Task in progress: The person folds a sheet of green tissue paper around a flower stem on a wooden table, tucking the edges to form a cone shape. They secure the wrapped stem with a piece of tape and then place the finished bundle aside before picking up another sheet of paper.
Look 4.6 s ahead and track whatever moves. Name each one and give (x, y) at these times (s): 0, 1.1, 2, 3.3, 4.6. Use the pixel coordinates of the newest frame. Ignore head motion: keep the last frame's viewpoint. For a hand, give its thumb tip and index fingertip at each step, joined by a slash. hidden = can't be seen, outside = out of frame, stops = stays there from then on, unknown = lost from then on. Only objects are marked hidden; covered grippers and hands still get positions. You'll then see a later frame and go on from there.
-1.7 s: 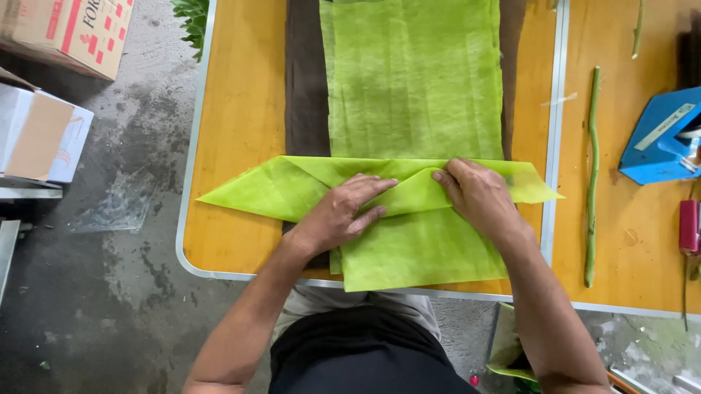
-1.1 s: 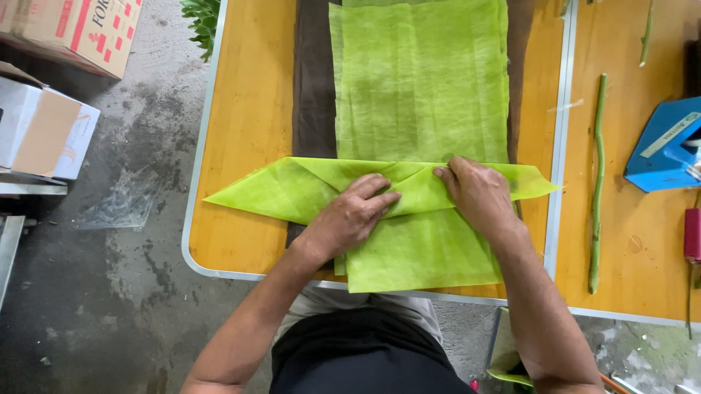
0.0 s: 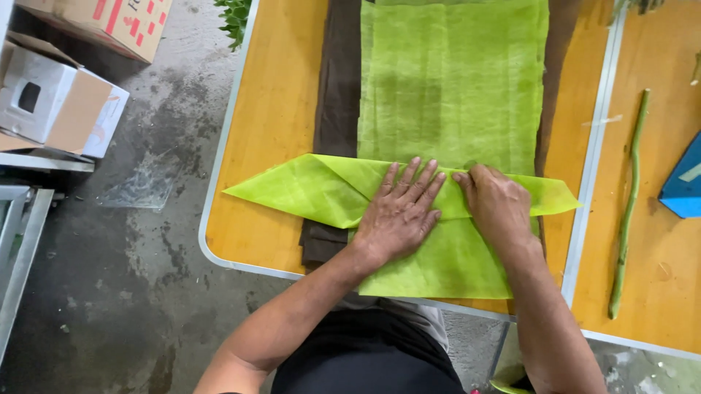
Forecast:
folded green tissue paper sheet: (401, 193) (401, 194) (399, 197) (400, 195) (418, 194)
left hand: (440, 214)/(443, 175) (445, 215)/(454, 179) (444, 217)/(452, 179) (446, 215)/(454, 178) (311, 186)/(295, 148)
right hand: (457, 178)/(475, 189) (546, 193)/(565, 193) (444, 189)/(453, 157) (487, 192)/(499, 162) (414, 211)/(417, 175)

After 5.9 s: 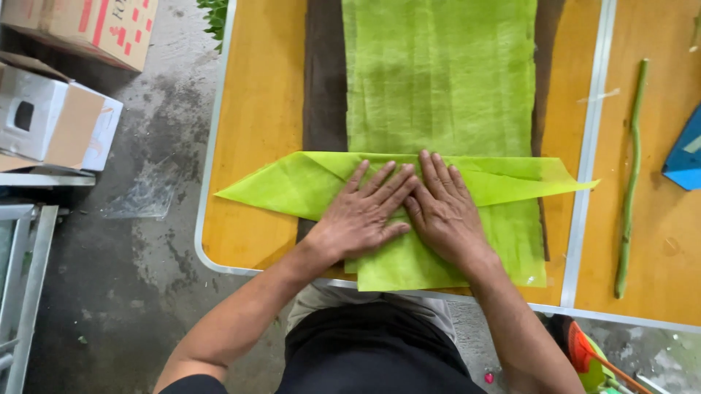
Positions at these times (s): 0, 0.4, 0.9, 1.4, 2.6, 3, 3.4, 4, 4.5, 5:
long green flower stem: (633, 178) (633, 178) (633, 178) (633, 178) (633, 178) (632, 183) outside (584, 233) (544, 221) (481, 232)
left hand: (411, 229)/(417, 179) (391, 220)/(404, 188) (388, 212)/(403, 189) (387, 213)/(402, 192) (424, 213)/(409, 166) (417, 223)/(411, 183) (400, 230)/(411, 201) (408, 231)/(389, 158) (306, 175)/(344, 157) (353, 163)/(354, 148)
right hand: (403, 202)/(404, 171) (436, 183)/(440, 149) (504, 164)/(518, 130) (431, 191)/(433, 158) (612, 197)/(628, 177) (631, 242)/(647, 223) (678, 265)/(685, 250) (678, 255)/(664, 245) (631, 235)/(619, 226) (548, 245)/(535, 238)

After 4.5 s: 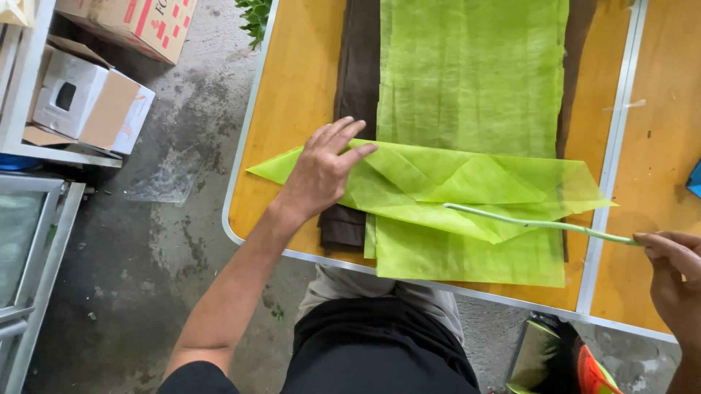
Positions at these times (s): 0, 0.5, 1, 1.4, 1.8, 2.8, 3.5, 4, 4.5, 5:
folded green tissue paper sheet: (427, 186) (423, 186) (422, 186) (421, 187) (424, 183) (422, 179) (422, 165) (417, 168) (424, 169) (423, 171)
long green flower stem: (564, 227) (500, 231) (452, 219) (462, 214) (469, 180) (456, 184) (454, 163) (450, 147) (457, 145) (468, 143)
left hand: (335, 160)/(373, 145) (382, 152)/(382, 138) (390, 161)/(411, 138) (429, 162)/(432, 143) (413, 153)/(432, 139) (462, 132)/(457, 120) (443, 131)/(452, 118) (440, 185)/(435, 189) (410, 179)/(425, 133) (422, 167)/(429, 130)
right hand: (654, 244)/(641, 234) (569, 247)/(555, 238) (517, 230)/(500, 219) (523, 230)/(516, 222) (525, 195)/(520, 193) (509, 209)/(501, 207) (506, 183)/(498, 180) (498, 166)/(492, 160) (521, 171)/(521, 194) (532, 164)/(532, 191)

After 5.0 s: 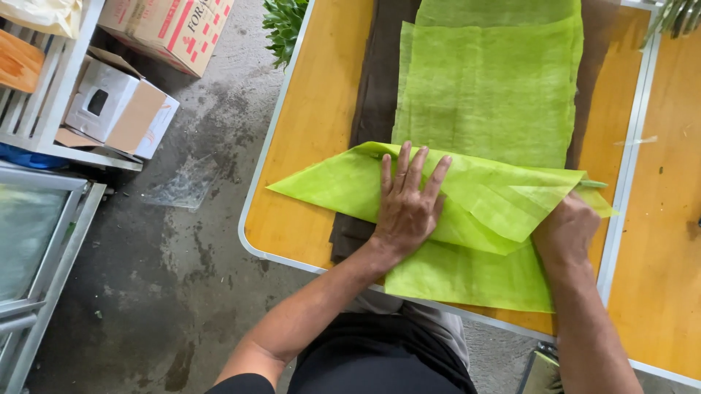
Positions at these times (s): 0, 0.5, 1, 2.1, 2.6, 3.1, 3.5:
left hand: (436, 191)/(446, 156) (441, 192)/(457, 174) (475, 236)/(456, 192) (450, 225)/(446, 190) (440, 213)/(439, 184) (438, 218)/(449, 195) (435, 214)/(445, 200)
right hand: (544, 194)/(545, 220) (556, 208)/(556, 225) (510, 243)/(480, 223) (494, 219)/(516, 188) (447, 200)/(436, 177) (476, 274)/(474, 228) (487, 244)/(477, 230)

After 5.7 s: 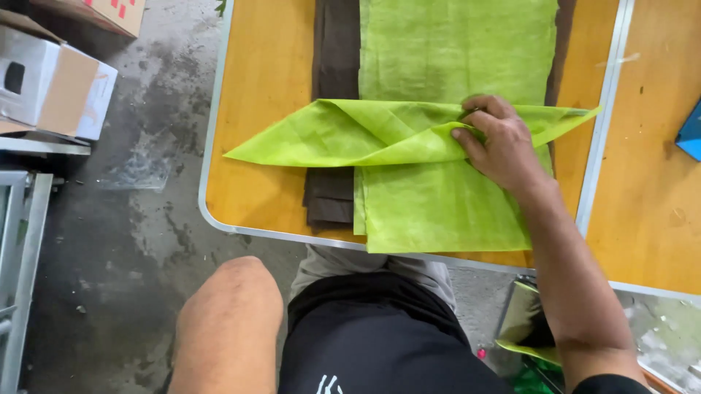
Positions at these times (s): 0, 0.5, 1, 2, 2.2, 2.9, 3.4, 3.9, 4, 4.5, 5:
right hand: (454, 132)/(464, 129) (453, 125)/(462, 122) (453, 128)/(459, 124) (457, 111)/(465, 111) (464, 109)/(470, 109) (576, 124)/(573, 114) (569, 117)/(566, 109) (574, 117)/(568, 111) (577, 113)/(569, 108) (462, 155)/(450, 130) (532, 151)/(545, 122)

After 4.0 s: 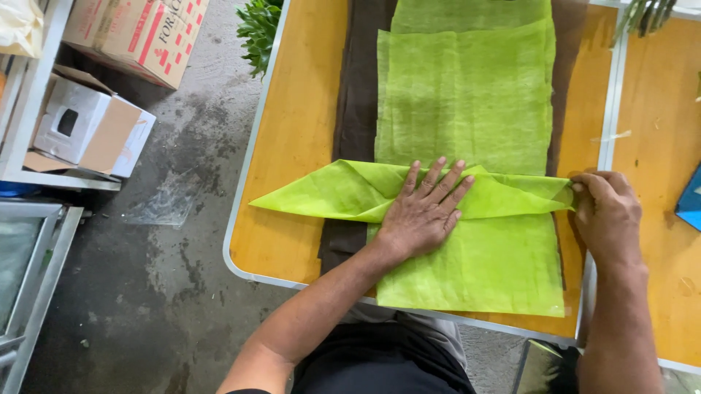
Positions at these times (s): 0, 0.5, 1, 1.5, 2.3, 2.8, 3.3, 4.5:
left hand: (458, 213)/(471, 176) (461, 214)/(472, 182) (460, 214)/(473, 183) (460, 215)/(473, 184) (460, 215)/(458, 164) (462, 212)/(462, 165) (458, 213)/(465, 175) (451, 204)/(446, 200)
right hand: (581, 183)/(574, 178) (474, 218)/(462, 195) (541, 217)/(552, 190) (490, 225)/(485, 208) (462, 193)/(476, 154) (468, 176)/(469, 174) (466, 215)/(467, 198) (484, 191)/(477, 179)

